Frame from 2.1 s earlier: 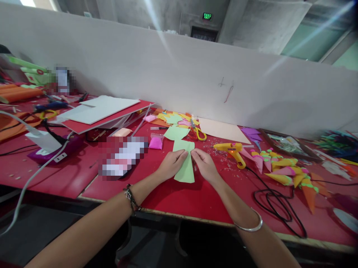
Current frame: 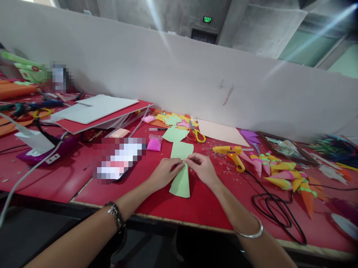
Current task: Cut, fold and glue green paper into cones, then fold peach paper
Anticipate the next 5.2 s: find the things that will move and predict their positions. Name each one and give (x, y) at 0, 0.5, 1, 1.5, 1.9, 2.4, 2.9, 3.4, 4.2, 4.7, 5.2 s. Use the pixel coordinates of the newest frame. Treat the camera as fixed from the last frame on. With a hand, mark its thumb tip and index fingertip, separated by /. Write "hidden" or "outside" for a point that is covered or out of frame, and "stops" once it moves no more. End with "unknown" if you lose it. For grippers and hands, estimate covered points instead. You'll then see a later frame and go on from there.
green paper wedge: (181, 183) (181, 184) (183, 184) (183, 183) (183, 182) (184, 182) (181, 182) (173, 181) stops
right hand: (186, 160)/(187, 162) (189, 157)/(188, 160) (193, 153)/(188, 156) (190, 156)/(188, 157) (191, 156)/(192, 158) (192, 154)/(193, 160) (194, 153)/(195, 165) (193, 153)/(193, 162) (185, 161)/(185, 159) (190, 156)/(186, 163) (192, 155)/(190, 163)

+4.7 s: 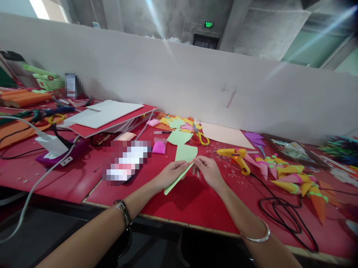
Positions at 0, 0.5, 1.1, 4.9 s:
green paper wedge: (178, 179) (179, 181) (176, 182) (157, 122)
red and yellow scissors: (200, 134) (200, 134) (200, 134) (199, 172)
left hand: (191, 163)/(187, 173) (189, 163)/(186, 173) (184, 165)/(184, 171) (162, 122)/(162, 128)
right hand: (194, 159)/(190, 166) (196, 157)/(195, 166) (197, 157)/(190, 161) (190, 192)/(196, 171)

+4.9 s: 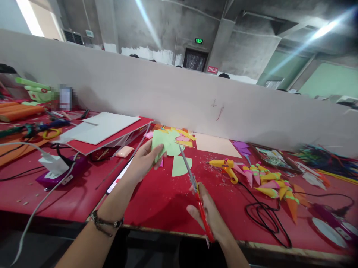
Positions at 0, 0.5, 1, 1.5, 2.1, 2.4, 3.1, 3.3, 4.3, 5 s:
green paper wedge: (160, 144) (164, 147) (168, 152) (172, 161) (172, 162) (172, 163) (164, 159) (166, 161) hidden hidden
small green paper scrap: hidden hidden hidden hidden hidden hidden (176, 177) (176, 177) (176, 177) (173, 169)
left hand: (164, 145)/(164, 149) (168, 150)/(165, 155) (174, 157)/(169, 163) (176, 162)/(172, 170) (176, 161)/(172, 172) (178, 164)/(174, 174) (171, 159)/(168, 165) (173, 160)/(169, 168) (172, 173)/(169, 161) (173, 162)/(176, 162)
right hand: (188, 204)/(192, 184) (189, 205)/(192, 187) (188, 201)/(194, 201) (188, 201)/(189, 192) (188, 202)/(191, 198) (188, 200)/(192, 200) (185, 204)/(188, 188) (185, 202)/(188, 190) (194, 193)/(201, 194) (195, 193)/(206, 181)

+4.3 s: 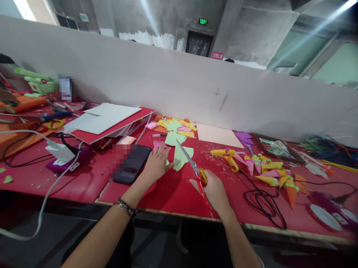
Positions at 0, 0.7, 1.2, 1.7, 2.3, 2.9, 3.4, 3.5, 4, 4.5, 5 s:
fan-shaped green paper sheet: (184, 154) (184, 154) (184, 154) (184, 154) (184, 154) (184, 154) (184, 154) (184, 154) (184, 154) (184, 154) (192, 159)
red and yellow scissors: (197, 171) (200, 170) (198, 171) (198, 171) (195, 173) (195, 173) (195, 173) (195, 173) (194, 178) (185, 168) (166, 148)
small green paper scrap: (178, 165) (174, 157) (171, 155) (162, 148) (172, 158) (177, 135) (178, 126) hidden hidden hidden hidden
left hand: (173, 161)/(170, 150) (174, 151)/(177, 151) (181, 156)/(178, 155) (162, 148)/(161, 150) (172, 157)/(173, 156) (162, 158)/(162, 149) (170, 176)/(175, 163) (168, 180)/(170, 166) (173, 178)/(173, 166) (188, 176)/(190, 176) (164, 156)/(168, 158)
right hand: (194, 180)/(201, 181) (196, 180)/(206, 169) (195, 181)/(204, 170) (197, 182)/(205, 171) (184, 165)/(185, 157) (177, 135)/(177, 136) (179, 123)/(180, 122) (178, 137)/(176, 138) (181, 167)/(183, 164) (176, 150)/(176, 149) unknown

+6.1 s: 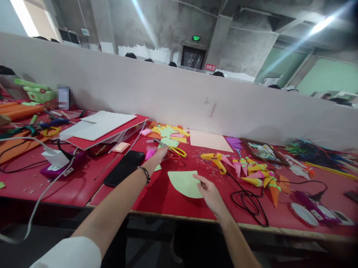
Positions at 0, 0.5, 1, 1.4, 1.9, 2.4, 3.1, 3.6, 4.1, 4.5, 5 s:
fan-shaped green paper sheet: (186, 183) (184, 183) (177, 189) (175, 191) (174, 186) stops
left hand: (171, 147)/(171, 147) (176, 169)/(178, 155) (167, 202)/(178, 196) (168, 203)/(174, 195) (172, 197)/(166, 198) (175, 195)/(165, 198) (173, 196)/(163, 200) (171, 194)/(163, 199) (167, 190)/(165, 193) (183, 215)/(187, 195) (170, 221)/(176, 196)
right hand: (198, 186)/(192, 175) (196, 190)/(190, 185) (190, 201)/(184, 195) (190, 201)/(186, 198) (191, 196)/(189, 198) (188, 194)/(190, 197) (187, 196)/(186, 197) (184, 194)/(187, 197) (189, 194)/(190, 197) stops

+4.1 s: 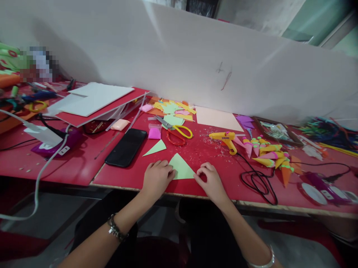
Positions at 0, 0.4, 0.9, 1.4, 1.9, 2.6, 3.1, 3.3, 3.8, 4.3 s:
fan-shaped green paper sheet: (181, 167) (179, 164) (180, 166) (179, 166) (186, 166) (186, 184) (185, 181) (186, 181) (185, 181) (185, 174)
left hand: (174, 170)/(171, 173) (191, 195)/(196, 176) (177, 201)/(183, 177) (167, 203)/(175, 178) (174, 202)/(177, 176) (178, 196)/(181, 185) (176, 188)/(174, 188) (175, 185)/(169, 187) (168, 183)/(161, 184) (170, 186)/(184, 182)
right hand: (196, 174)/(198, 177) (197, 175)/(197, 177) (196, 174)/(197, 178) (192, 185)/(182, 175) (188, 196)/(188, 179) (185, 197)/(181, 184) (187, 186)/(190, 190) (188, 184)/(191, 186) (188, 182)/(191, 181) (188, 172)/(192, 175)

